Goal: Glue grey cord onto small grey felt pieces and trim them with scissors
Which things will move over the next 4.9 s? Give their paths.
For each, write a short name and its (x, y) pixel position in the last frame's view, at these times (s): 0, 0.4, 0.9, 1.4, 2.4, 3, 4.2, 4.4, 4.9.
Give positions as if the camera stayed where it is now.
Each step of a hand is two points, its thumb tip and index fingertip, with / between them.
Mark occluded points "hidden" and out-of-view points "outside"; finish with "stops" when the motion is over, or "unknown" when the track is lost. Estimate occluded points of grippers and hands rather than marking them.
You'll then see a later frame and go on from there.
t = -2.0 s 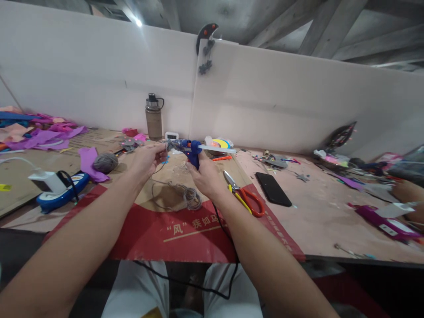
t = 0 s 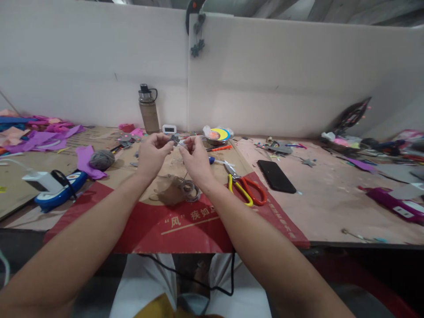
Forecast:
left hand: (175, 143)/(172, 140) (180, 144)/(179, 143) (180, 144)/(180, 144) (182, 146)/(182, 145) (183, 147)/(179, 144) (186, 152)/(186, 150) (178, 146)/(178, 147) (179, 146)/(179, 147) (181, 149)/(181, 150)
right hand: (180, 146)/(184, 144) (185, 143)/(185, 147) (185, 142)/(185, 149) (185, 141)/(185, 149) (186, 145)/(185, 148) (182, 142)/(182, 147) (178, 147)/(180, 154) (180, 146)/(182, 154) (183, 149)/(188, 155)

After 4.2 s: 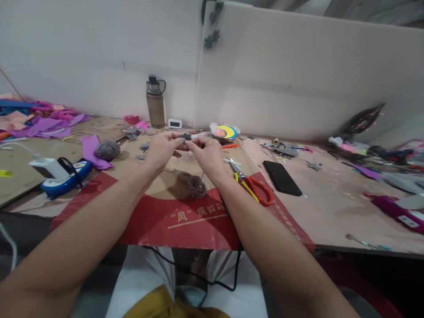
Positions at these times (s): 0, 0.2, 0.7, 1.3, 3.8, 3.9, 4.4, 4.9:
small grey felt star: (186, 137) (187, 138) (189, 140) (189, 141) (175, 138) (174, 137) (166, 133) (164, 133)
scissors with yellow and red handles: (246, 181) (246, 181) (246, 181) (246, 181) hidden (251, 170) (206, 160) (242, 183)
left hand: (187, 140)/(186, 141) (188, 141)/(188, 141) (189, 143)/(189, 144) (190, 145)/(189, 147) (172, 135)/(172, 139) (171, 135)/(171, 138) (163, 131)/(163, 133) (163, 128)/(160, 133)

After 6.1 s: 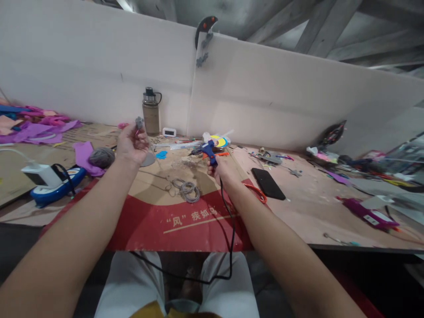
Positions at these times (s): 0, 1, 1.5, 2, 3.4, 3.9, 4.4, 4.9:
small grey felt star: (140, 124) (168, 138) (156, 136) (164, 138) (171, 140) (171, 142) (157, 140) (163, 136)
scissors with yellow and red handles: (250, 189) (235, 188) (229, 155) (190, 166) (192, 165) (193, 165) (192, 169) (197, 165)
left hand: (137, 124)/(139, 122) (165, 137)/(163, 138) (154, 133)/(152, 135) (162, 137)/(161, 139) (167, 138)/(169, 139) (167, 139)/(169, 141) (155, 137)/(155, 138) (160, 133)/(160, 136)

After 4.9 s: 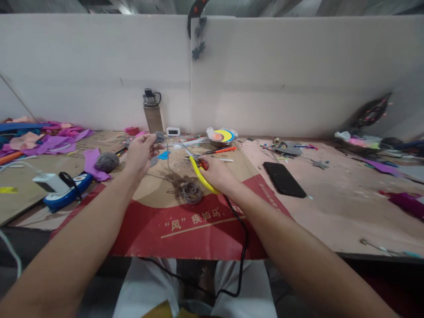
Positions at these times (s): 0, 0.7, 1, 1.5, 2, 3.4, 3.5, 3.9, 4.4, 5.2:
small grey felt star: (160, 137) (172, 142) (164, 142) (179, 149) (185, 151) (184, 156) (184, 156) (181, 153) (184, 154) (181, 153)
scissors with yellow and red handles: (196, 164) (196, 185) stops
left hand: (156, 135)/(156, 137) (170, 140)/(169, 142) (162, 139)/(160, 142) (178, 146)/(176, 147) (185, 148)/(182, 155) (186, 154)/(180, 160) (186, 155)/(179, 160) (181, 147)/(178, 154) (185, 151)/(180, 158) (185, 151)/(179, 157)
right hand: (196, 168)/(194, 164) (177, 159)/(184, 143) (176, 153)/(173, 161) (186, 145)/(186, 149) (186, 149)/(186, 148) (188, 155)/(186, 157) (189, 155)/(188, 157) (185, 146)/(185, 159) (185, 151)/(184, 154) (184, 152)/(185, 152)

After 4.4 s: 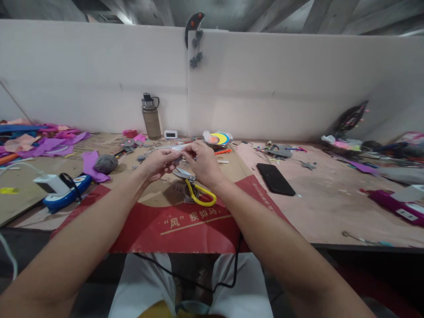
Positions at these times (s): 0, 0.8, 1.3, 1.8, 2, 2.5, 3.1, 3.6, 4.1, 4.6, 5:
small grey felt star: (182, 155) (179, 154) (176, 153) (175, 148) (177, 148) (184, 155) (177, 151) (184, 153) (176, 149) (154, 137) (125, 126)
left hand: (183, 152)/(179, 159) (184, 152)/(178, 158) (177, 149)/(177, 151) (175, 148)/(173, 150) (179, 150)/(175, 151) (184, 154)/(178, 157) (181, 151)/(176, 152) (185, 155)/(184, 155) (177, 150)/(176, 151) (154, 137)/(153, 137) (127, 122)/(128, 126)
right hand: (183, 152)/(183, 155) (182, 153)/(184, 154) (199, 154)/(192, 154) (193, 156)/(185, 157) (185, 153)/(186, 152) (191, 153)/(187, 154) (196, 149)/(195, 155) (187, 150)/(188, 153) (201, 141)/(200, 151) (193, 185)/(194, 183) (201, 195)/(197, 188)

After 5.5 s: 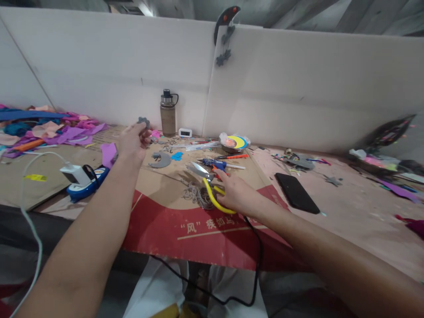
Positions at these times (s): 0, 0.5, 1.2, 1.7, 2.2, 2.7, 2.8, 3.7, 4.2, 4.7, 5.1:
small grey felt star: (144, 123) (154, 126) (201, 157) (151, 108) (161, 132) (207, 142) (205, 143) (204, 150) (205, 147) (203, 147) (204, 151)
scissors with yellow and red handles: (211, 182) (221, 150) (236, 157) (246, 150) (230, 161) (227, 161) (225, 162) (224, 162) (224, 161) (227, 160) (223, 163)
left hand: (146, 119)/(146, 124) (158, 127)/(156, 128) (202, 159)/(199, 159) (152, 109)/(150, 110) (164, 133)/(159, 135) (212, 143)/(206, 142) (210, 146)/(203, 145) (209, 155)/(205, 152) (210, 152)/(205, 151) (207, 149)/(203, 149) (209, 155)/(207, 151)
right hand: (219, 193)/(214, 172) (221, 166)/(218, 140) (227, 159)/(229, 149) (236, 153)/(237, 142) (223, 163)/(225, 154) (219, 166)/(225, 151) (218, 167)/(223, 153) (219, 168)/(222, 154) (222, 166)/(223, 153) (220, 164)/(223, 153) (217, 169)/(220, 156)

